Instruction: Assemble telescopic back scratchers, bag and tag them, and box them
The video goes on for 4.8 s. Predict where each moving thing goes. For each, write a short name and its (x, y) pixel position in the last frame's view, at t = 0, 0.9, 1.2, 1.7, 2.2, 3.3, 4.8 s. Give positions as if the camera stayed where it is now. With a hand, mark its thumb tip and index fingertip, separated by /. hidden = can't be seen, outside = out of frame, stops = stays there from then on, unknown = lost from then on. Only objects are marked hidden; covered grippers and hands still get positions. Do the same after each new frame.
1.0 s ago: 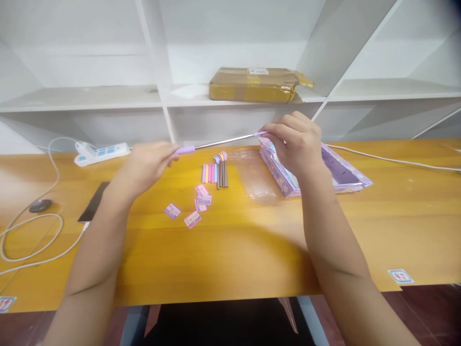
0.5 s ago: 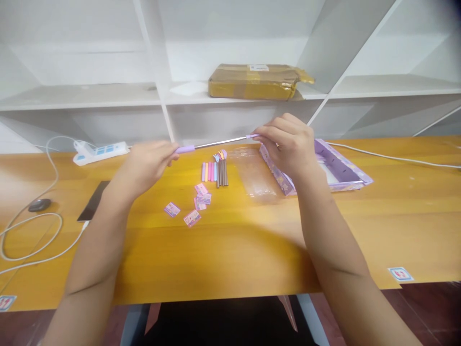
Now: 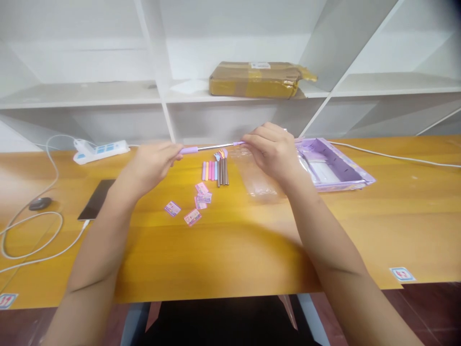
purple telescopic back scratcher: (210, 147) (209, 151) (208, 150) (200, 156) (212, 121) (220, 121) (195, 166)
left hand: (172, 154)/(183, 158) (177, 155)/(186, 158) (177, 158)/(187, 155) (177, 161)/(173, 166) (103, 133)/(95, 146) (101, 140)/(94, 148) (166, 168)/(166, 180)
right hand: (245, 140)/(238, 145) (235, 147)/(230, 150) (237, 151)/(232, 151) (230, 154)/(230, 158) (340, 103)/(328, 110) (352, 108)/(340, 108) (231, 162)/(214, 166)

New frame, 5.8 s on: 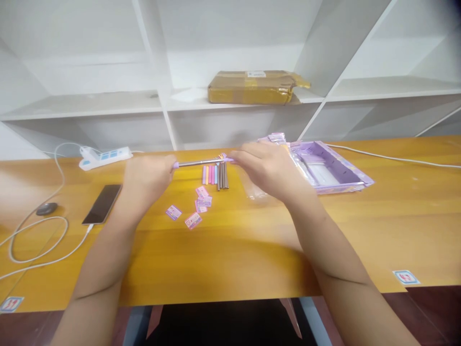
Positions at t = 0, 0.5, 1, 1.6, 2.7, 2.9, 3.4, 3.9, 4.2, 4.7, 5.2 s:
purple telescopic back scratcher: (194, 163) (213, 131) (239, 119) (227, 120) (211, 128) (207, 135) (199, 167) (200, 169) (201, 169) (196, 165) (213, 132)
left hand: (165, 167)/(163, 179) (129, 146)/(124, 154) (82, 142)/(73, 152) (88, 142)/(84, 152) (94, 145)/(93, 156) (121, 149)/(121, 158) (177, 170)/(177, 178) (179, 171)/(178, 179) (179, 170)/(179, 179) (174, 167)/(172, 176) (129, 146)/(126, 155)
right hand: (242, 158)/(226, 163) (309, 113)/(299, 121) unknown

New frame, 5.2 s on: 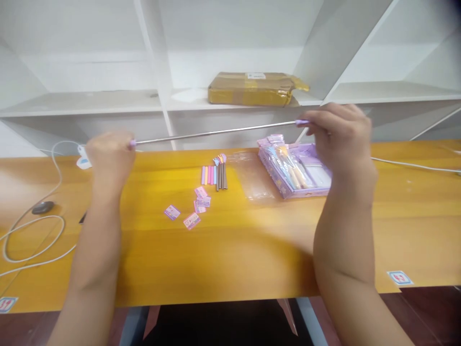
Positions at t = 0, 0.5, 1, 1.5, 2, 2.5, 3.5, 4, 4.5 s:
purple telescopic back scratcher: (212, 133) (228, 126) (232, 123) (222, 122) (207, 148) (198, 166) (199, 164) (199, 165) (202, 163)
clear plastic bag: (254, 177) (254, 177) (254, 177) (254, 177) (254, 177) (254, 177) (256, 180) (252, 167) (247, 152)
left hand: (128, 146)/(125, 154) (97, 140)/(97, 151) (101, 142)/(103, 152) (96, 140)/(99, 149) (160, 157)/(159, 166) (178, 169)/(177, 178) (189, 169)/(187, 176) (188, 170)/(188, 173) (196, 175)/(199, 182)
right hand: (310, 120)/(294, 125) (372, 113)/(353, 113) (365, 110)/(353, 103) (362, 108)/(339, 105) (263, 146)/(248, 142) (236, 166)/(223, 168) (254, 164)/(252, 163) unknown

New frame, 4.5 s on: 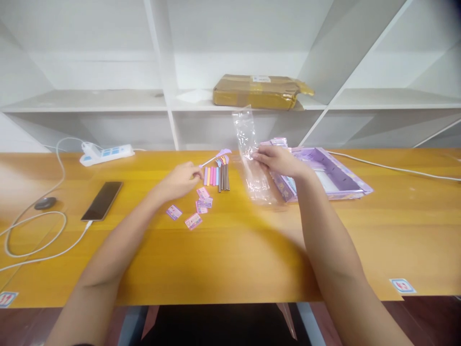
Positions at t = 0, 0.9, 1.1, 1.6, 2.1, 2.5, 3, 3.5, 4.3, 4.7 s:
purple telescopic back scratcher: (206, 163) (220, 162) (220, 163) (261, 134) (230, 179) (229, 176) (234, 170) (229, 171) (202, 159) (190, 155)
clear plastic bag: (251, 154) (219, 136) (224, 135) (174, 105) (118, 99) (105, 94) (114, 115) (127, 126) (138, 129) (160, 142)
left hand: (199, 175)/(202, 182) (234, 183)/(218, 191) (234, 185)/(217, 192) (207, 155)/(197, 166) (172, 131)/(167, 147) (177, 132)/(171, 144) (178, 133)/(171, 144) (186, 142)/(180, 148) (192, 146)/(187, 150) (203, 154)/(200, 157)
right hand: (252, 155)/(258, 165) (223, 155)/(223, 161) (214, 164)/(218, 173) (261, 133)/(250, 145) (236, 186)/(239, 196) (233, 180)/(237, 192) (238, 174)/(247, 186) (235, 176)/(243, 187) (229, 178)/(231, 180) (227, 184)/(230, 188)

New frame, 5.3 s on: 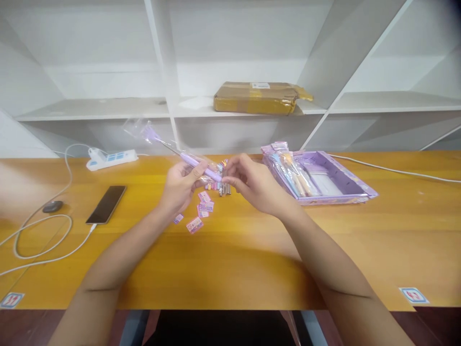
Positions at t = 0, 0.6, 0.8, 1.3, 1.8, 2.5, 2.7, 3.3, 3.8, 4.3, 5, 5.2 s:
purple telescopic back scratcher: (183, 156) (183, 154) (187, 156) (190, 157) (191, 156) (187, 151) (188, 152) (191, 153) (193, 154) (216, 172) (209, 232) (209, 238)
clear plastic bag: (176, 152) (179, 151) (182, 152) (185, 152) (184, 147) (179, 138) (182, 144) (185, 146) (187, 147) (214, 161) (208, 229) (209, 232)
left hand: (210, 162)/(209, 167) (208, 159)/(209, 165) (210, 161)/(211, 168) (212, 163)/(213, 172) (218, 172)/(215, 170) (226, 191)/(217, 178) (226, 191)/(218, 179) (223, 188)/(222, 178) (225, 194)/(222, 180) (222, 217)/(224, 210) (207, 189)/(205, 184) (206, 188)/(205, 182)
right hand: (221, 178)/(227, 174) (226, 185)/(224, 186) (222, 192)/(219, 179) (227, 189)/(228, 191) (223, 185)/(228, 188) (219, 183)/(229, 182) (219, 183)/(227, 176) (223, 178)/(234, 190) (224, 177)/(238, 189) (224, 171)/(226, 173) (202, 221)/(204, 215) (214, 218)/(213, 211)

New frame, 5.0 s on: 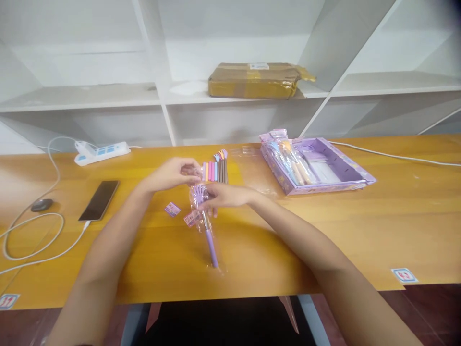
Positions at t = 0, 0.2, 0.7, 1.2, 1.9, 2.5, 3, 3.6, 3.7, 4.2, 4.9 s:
purple telescopic back scratcher: (206, 226) (206, 231) (208, 236) (209, 238) (209, 239) (213, 244) (216, 242) (219, 249) stops
clear plastic bag: (205, 222) (206, 226) (207, 231) (208, 234) (209, 234) (213, 238) (215, 237) (217, 243) (218, 244) stops
pink paper tag: hidden hidden hidden (208, 191) (209, 177) (209, 174) (210, 171) (208, 175) (206, 175) (204, 183) (204, 190)
left hand: (202, 182)/(200, 176) (202, 180)/(200, 174) (203, 175)/(201, 176) (193, 187)/(203, 175) (201, 178)/(204, 172) (205, 167)/(208, 176) (209, 173)/(214, 169) (210, 177)/(215, 174) (210, 176)/(215, 175) (206, 181)/(215, 173) (208, 183)/(214, 179)
right hand: (198, 215)/(201, 209) (211, 211)/(210, 204) (206, 196)/(205, 190) (209, 197)/(204, 195) (212, 175)/(210, 174) (208, 173)/(206, 171) (212, 170)/(208, 164) (207, 173)/(211, 168) (206, 175)/(208, 170) (207, 181)/(197, 182) (207, 187)/(202, 189)

